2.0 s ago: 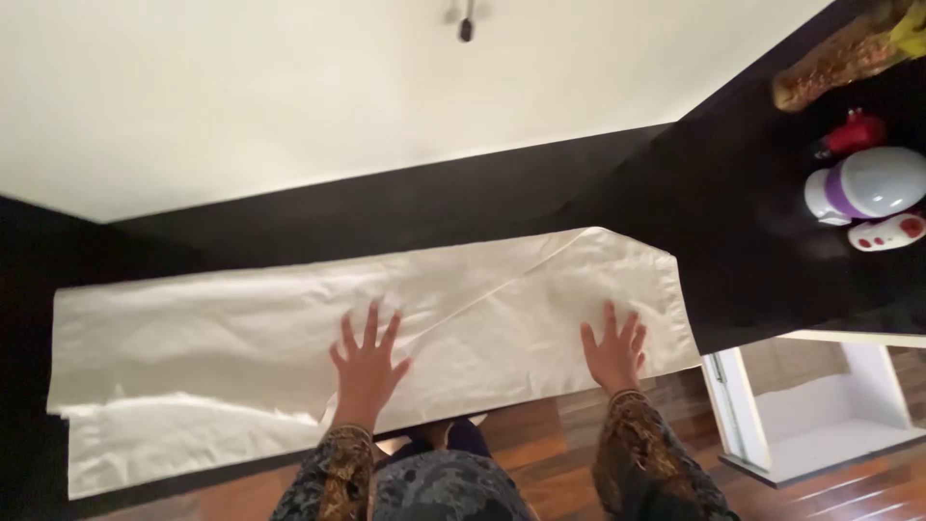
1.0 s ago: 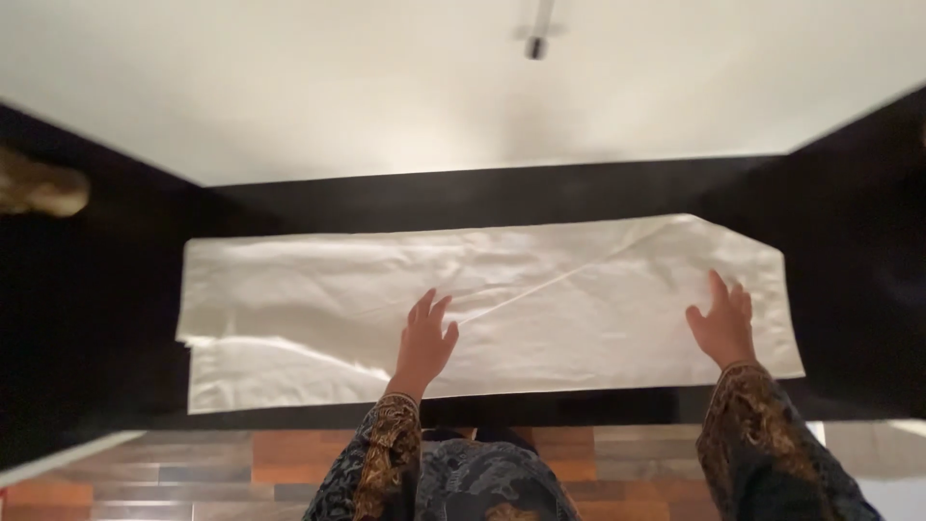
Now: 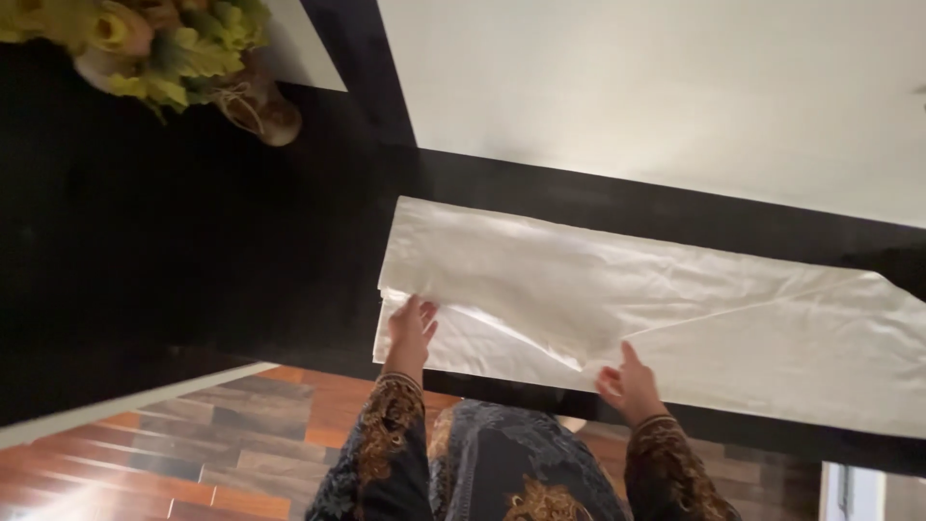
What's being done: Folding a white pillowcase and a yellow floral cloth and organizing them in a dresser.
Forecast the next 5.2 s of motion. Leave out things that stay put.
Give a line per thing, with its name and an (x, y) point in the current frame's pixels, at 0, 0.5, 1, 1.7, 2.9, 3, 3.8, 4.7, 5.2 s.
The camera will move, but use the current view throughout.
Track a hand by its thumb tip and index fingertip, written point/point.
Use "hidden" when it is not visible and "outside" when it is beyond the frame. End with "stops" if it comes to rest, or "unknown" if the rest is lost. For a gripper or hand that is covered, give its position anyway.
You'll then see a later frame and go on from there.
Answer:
left hand: (415, 296)/(422, 298) (407, 291)/(411, 299) (407, 300)/(399, 302) (407, 310)/(394, 313) (572, 333)/(561, 292) (580, 335)/(567, 292) (572, 361)/(558, 298) (611, 355)/(609, 319) (585, 347)/(576, 315)
right hand: (628, 345)/(620, 363) (580, 352)/(574, 364) (615, 338)/(626, 326) (598, 365)/(614, 355) (768, 301)/(758, 298) (780, 294)/(774, 291) (795, 281)/(795, 286) (731, 297)/(741, 267) (766, 329)/(776, 306)

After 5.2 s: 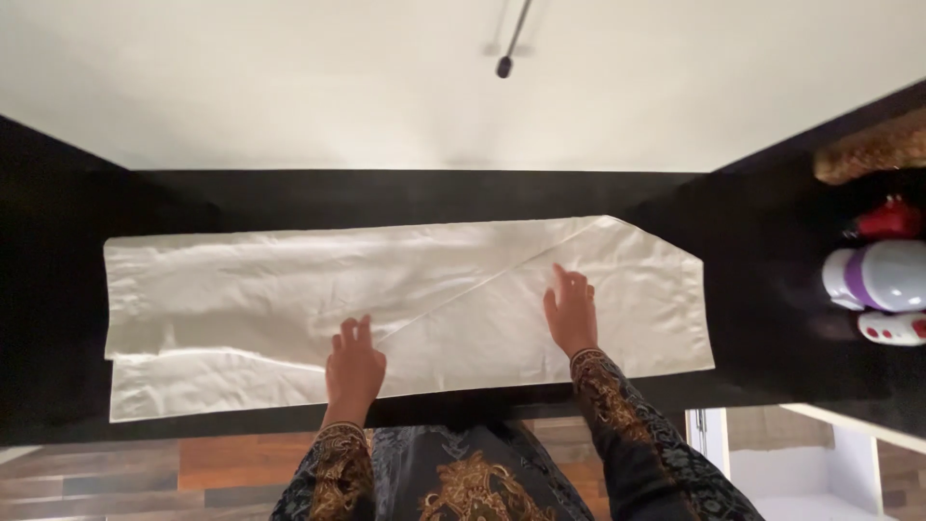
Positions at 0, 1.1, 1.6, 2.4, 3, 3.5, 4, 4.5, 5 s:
white satin pillowcase: (420, 308) (420, 308) (420, 308) (456, 346) (434, 354) (438, 349) (432, 358) (452, 367) (469, 367)
left hand: (371, 354)/(362, 321) (315, 361)/(315, 349) (260, 414)/(263, 404) (226, 365)/(234, 372) (201, 387)/(165, 393) (205, 387)/(186, 376) (202, 384)/(201, 349) (327, 395)/(312, 328) (335, 381)/(341, 344)
right hand: (548, 292)/(557, 266) (561, 324)/(598, 304) (453, 343)/(471, 307) (371, 411)/(360, 381) (359, 412)/(352, 382) (357, 415)/(353, 385) (339, 409)/(341, 368) (311, 354)/(320, 322) (369, 344)/(354, 323)

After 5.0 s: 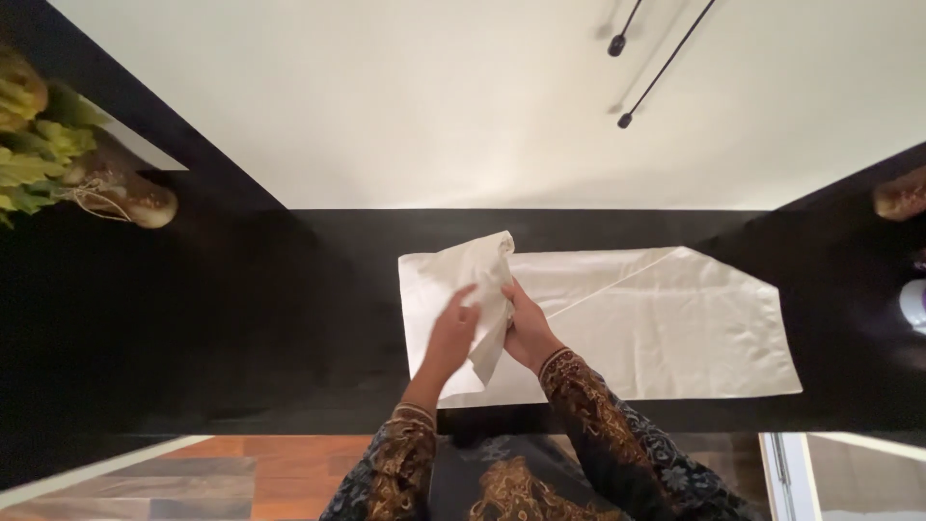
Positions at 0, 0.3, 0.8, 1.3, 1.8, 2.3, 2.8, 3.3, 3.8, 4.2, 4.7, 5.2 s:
white satin pillowcase: (579, 323) (579, 324) (602, 324) (604, 337) (630, 331) (625, 320) (611, 327) (620, 322) (609, 327) (601, 327) (615, 311) (597, 321)
left hand: (479, 312)/(479, 288) (435, 301)/(429, 282) (461, 299)/(455, 276) (513, 308)/(504, 274) (617, 291)/(595, 248) (642, 324)/(621, 284) (586, 343)/(564, 307) (572, 353)/(556, 313) (579, 365)/(564, 326) (565, 384)/(548, 350) (569, 394)/(563, 354) (569, 388)/(570, 369)
right hand: (506, 285)/(490, 271) (515, 278)/(495, 266) (539, 285)/(518, 271) (546, 298)/(531, 272) (636, 275)/(614, 250) (698, 300)/(683, 284) (670, 326)/(677, 327) (695, 290)/(683, 286) (737, 302)/(731, 296) (722, 330)/(720, 329) (760, 304)/(761, 303) (726, 326)/(726, 329)

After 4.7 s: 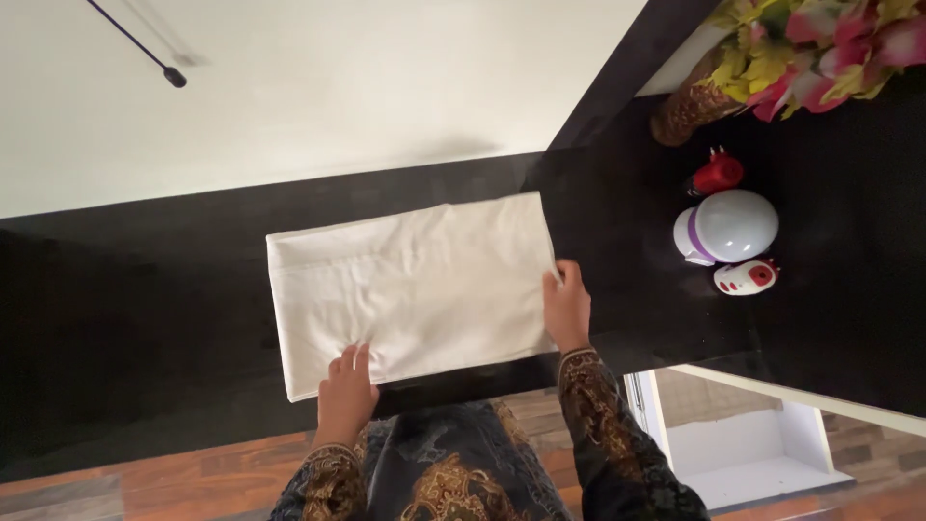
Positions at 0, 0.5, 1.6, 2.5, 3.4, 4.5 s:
left hand: (370, 387)/(363, 345) (369, 381)/(373, 359) (377, 388)/(380, 375) (374, 390)/(380, 375) (369, 383)/(370, 360) (414, 388)/(417, 378)
right hand: (547, 270)/(555, 266) (544, 288)/(549, 289) (549, 299)/(558, 299) (555, 299)/(561, 300) (572, 332)/(580, 333) (570, 362)/(572, 369)

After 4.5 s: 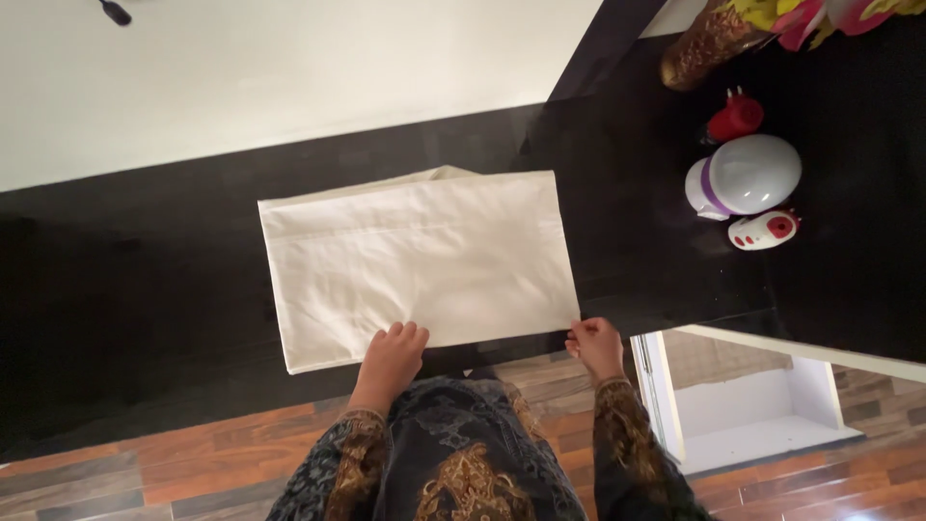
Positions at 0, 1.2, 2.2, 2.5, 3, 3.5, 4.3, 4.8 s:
white satin pillowcase: (421, 266) (414, 265) (404, 254) (404, 263) (411, 256) (424, 250) (433, 256) (427, 259)
left hand: (415, 352)/(418, 342) (354, 300)/(353, 273) (391, 299)/(373, 255) (421, 252)/(420, 217) (550, 208)/(559, 203) (545, 219)/(549, 220) (539, 168)/(548, 176) (533, 178)/(555, 166)
right hand: (574, 321)/(576, 327) (541, 185)/(555, 172) (525, 201)/(529, 196) (530, 248)/(545, 245) (549, 280)/(560, 269) (557, 266)/(565, 260) (570, 262)/(570, 264) (565, 273)/(568, 269)

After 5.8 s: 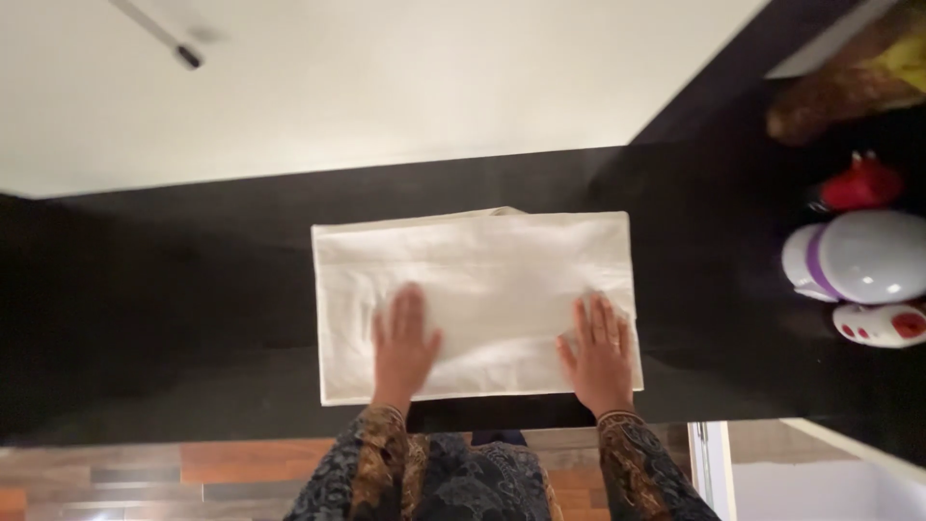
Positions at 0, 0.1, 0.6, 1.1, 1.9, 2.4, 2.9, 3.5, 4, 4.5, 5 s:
white satin pillowcase: (477, 305) (477, 305) (477, 305) (477, 305) (469, 320) (444, 312) (431, 308) (474, 315) (498, 333) (483, 336) (478, 332)
left hand: (443, 333)/(422, 291) (410, 317)/(381, 285) (445, 303)/(438, 266) (332, 292)/(301, 262) (339, 336)/(330, 331) (313, 328)/(315, 296) (299, 323)/(299, 278) (536, 354)/(508, 291) (519, 350)/(513, 332) (436, 365)/(425, 330) (431, 372)/(420, 331)
right hand: (559, 340)/(580, 299) (557, 341)/(581, 299) (465, 299)/(468, 257) (565, 276)/(585, 236) (470, 385)/(463, 344) (435, 387)/(433, 337) (393, 385)/(395, 329) (563, 314)/(530, 304) (533, 323)/(540, 317) (538, 313)/(551, 292) (549, 309)/(549, 320)

